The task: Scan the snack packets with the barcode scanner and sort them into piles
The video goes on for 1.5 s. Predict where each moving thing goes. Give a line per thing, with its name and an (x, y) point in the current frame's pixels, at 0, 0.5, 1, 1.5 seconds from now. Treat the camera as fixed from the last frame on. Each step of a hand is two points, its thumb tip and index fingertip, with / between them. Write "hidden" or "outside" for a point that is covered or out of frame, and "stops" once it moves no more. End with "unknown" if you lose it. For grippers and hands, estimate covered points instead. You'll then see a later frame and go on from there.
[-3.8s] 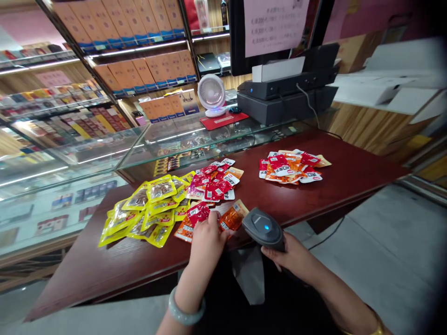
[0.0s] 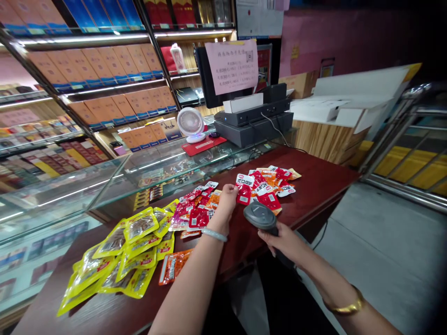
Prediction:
gray barcode scanner: (261, 218) (255, 211) (252, 206) (254, 193)
red and white snack packet: (244, 189) (237, 206) stops
left hand: (239, 187)/(239, 188) (220, 204)/(208, 199) (220, 202)/(211, 194) unknown
right hand: (257, 232)/(263, 235) (251, 224)/(257, 227) (247, 219)/(251, 219) (249, 204)/(253, 209)

